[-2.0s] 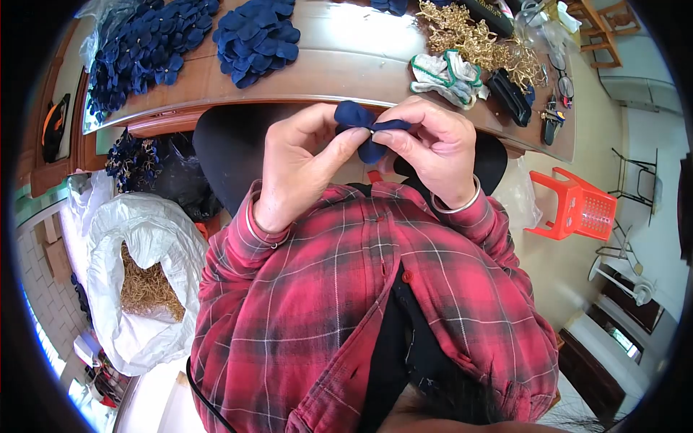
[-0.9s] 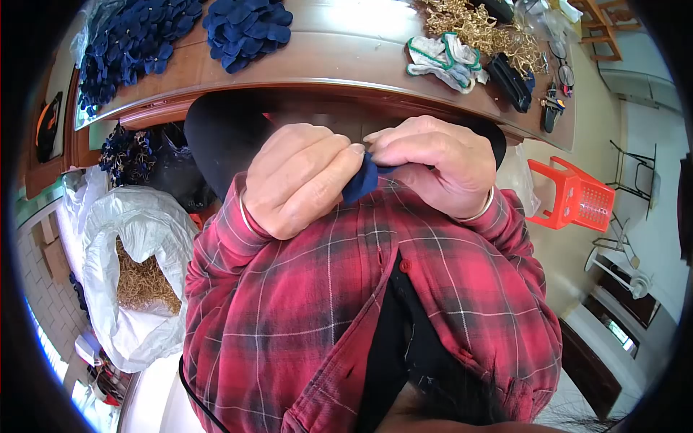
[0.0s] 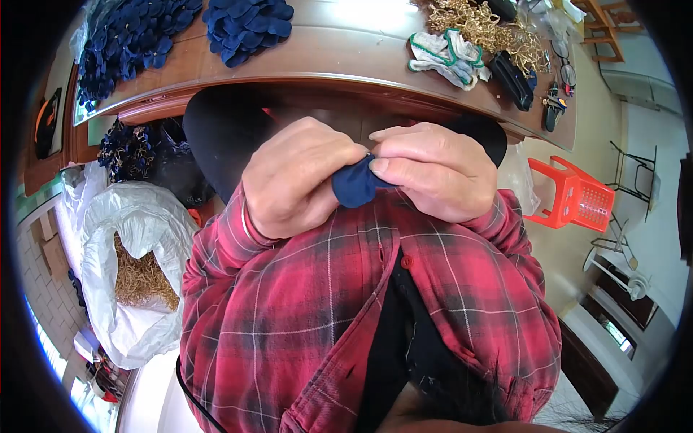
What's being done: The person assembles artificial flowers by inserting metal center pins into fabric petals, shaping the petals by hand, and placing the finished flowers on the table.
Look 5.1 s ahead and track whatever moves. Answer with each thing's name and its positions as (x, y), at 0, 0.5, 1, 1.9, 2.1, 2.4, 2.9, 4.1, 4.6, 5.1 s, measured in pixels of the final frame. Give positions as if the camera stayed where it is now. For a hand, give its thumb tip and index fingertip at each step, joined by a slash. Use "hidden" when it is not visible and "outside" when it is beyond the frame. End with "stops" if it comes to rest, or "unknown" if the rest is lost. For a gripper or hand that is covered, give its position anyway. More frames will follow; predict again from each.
navy fabric flower with gold center: (357, 180) (356, 188) (363, 184) (356, 192) (356, 187) (356, 185) (353, 188) (358, 139) (356, 136) (360, 119)
left hand: (351, 172)/(362, 155) (349, 185)/(359, 168) (347, 176)/(359, 167) (347, 188)/(363, 179) (342, 183)/(359, 175) (346, 180)/(356, 168) (343, 176)/(359, 166) (343, 148)/(346, 146) (344, 142)/(348, 141) (346, 131)/(347, 130)
right hand: (375, 175)/(375, 169) (368, 183)/(371, 174) (377, 182)/(377, 167) (367, 184)/(368, 177) (369, 186)/(371, 167) (371, 184)/(371, 166) (372, 179)/(370, 170) (369, 145)/(370, 142) (367, 145)/(370, 149) (372, 126)/(376, 131)

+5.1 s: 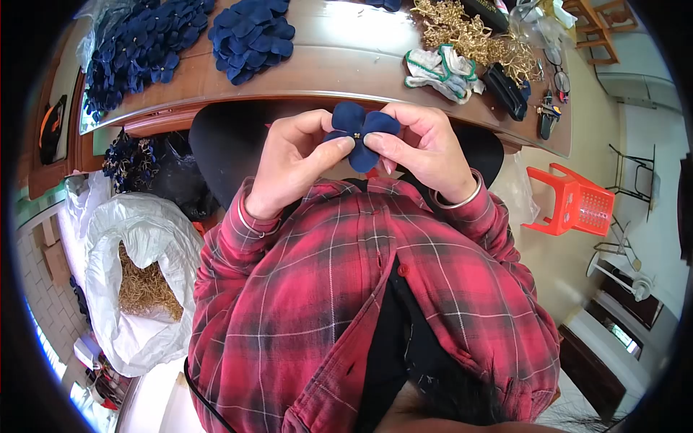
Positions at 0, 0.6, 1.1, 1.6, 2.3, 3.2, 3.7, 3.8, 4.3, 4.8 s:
navy fabric flower with gold center: (358, 135) (358, 139) (358, 133) (391, 28) outside hidden hidden hidden hidden hidden
navy four-petal fabric flower: hidden hidden hidden hidden hidden (238, 22) (236, 23) (236, 24) (306, 54) (350, 97)
small gold center pin: hidden hidden hidden hidden hidden (371, 26) (366, 65) (368, 66) (373, 79) (367, 101)
left hand: (346, 147)/(347, 146) (346, 149)/(350, 138) (346, 148)/(348, 144) (341, 117)/(342, 116) (327, 137)/(326, 135) (222, 22)/(220, 21) (219, 25)/(218, 19) (219, 25)/(219, 22) (271, 61)/(272, 56) (320, 103)/(318, 97)
right hand: (370, 142)/(374, 146) (375, 143)/(370, 136) (374, 152)/(372, 146) (402, 38)/(395, 36) outside (377, 33)/(374, 30) (378, 71)/(369, 66) (380, 71)/(371, 66) (381, 87)/(374, 76) (374, 109)/(370, 98)

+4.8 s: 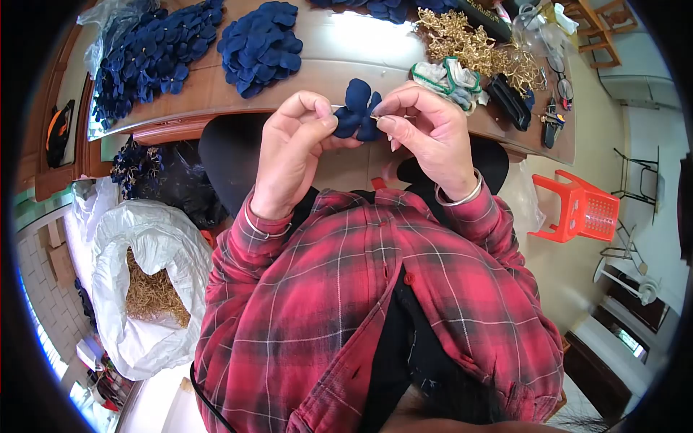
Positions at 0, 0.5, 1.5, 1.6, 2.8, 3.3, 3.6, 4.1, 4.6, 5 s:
navy four-petal fabric flower: (358, 113) (361, 121) (363, 130) (362, 132) (373, 184) (375, 188) (378, 190) (373, 183) (374, 188) (374, 195)
small gold center pin: (375, 117) (370, 122) (365, 138) (364, 139) hidden hidden hidden hidden hidden (375, 180)
left hand: (330, 119)/(327, 113) (335, 128)/(333, 119) (356, 148)/(355, 124) (354, 148)/(354, 124) (357, 189)/(362, 173) (359, 193)/(363, 178) (360, 199)/(366, 180) (357, 193)/(364, 178) stops
right hand: (381, 125)/(378, 114) (376, 130)/(373, 120) (372, 136)/(369, 121) (376, 145)/(371, 130) (384, 183)/(382, 177) (383, 185)/(384, 183) (385, 193)/(388, 184) (384, 190)/(387, 184) stops

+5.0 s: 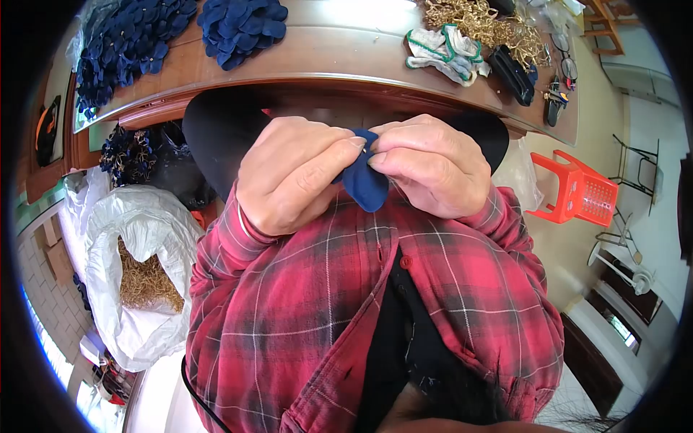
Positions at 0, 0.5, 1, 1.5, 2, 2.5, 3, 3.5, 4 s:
navy four-petal fabric flower: (364, 168) (362, 171) (362, 171) (357, 167) (362, 169) (358, 147) (359, 134) (359, 127) (356, 90)
small gold center pin: (365, 150) (366, 150) (365, 146) (365, 145) (366, 145) (363, 143) (360, 142) (361, 134) hidden
left hand: (347, 166)/(357, 149) (349, 170)/(360, 155) (348, 171)/(358, 151) (355, 168)/(358, 148) (349, 167)/(366, 148) (345, 166)/(357, 148) (352, 152)/(354, 148) (352, 143)/(351, 138) (351, 105)/(348, 105)
right hand: (374, 166)/(373, 158) (370, 167)/(376, 162) (376, 164)/(378, 158) (374, 159)/(373, 156) (377, 158)/(378, 151) (377, 152)/(377, 135) (371, 149)/(371, 137) (371, 139)/(372, 133) (375, 108)/(371, 102)

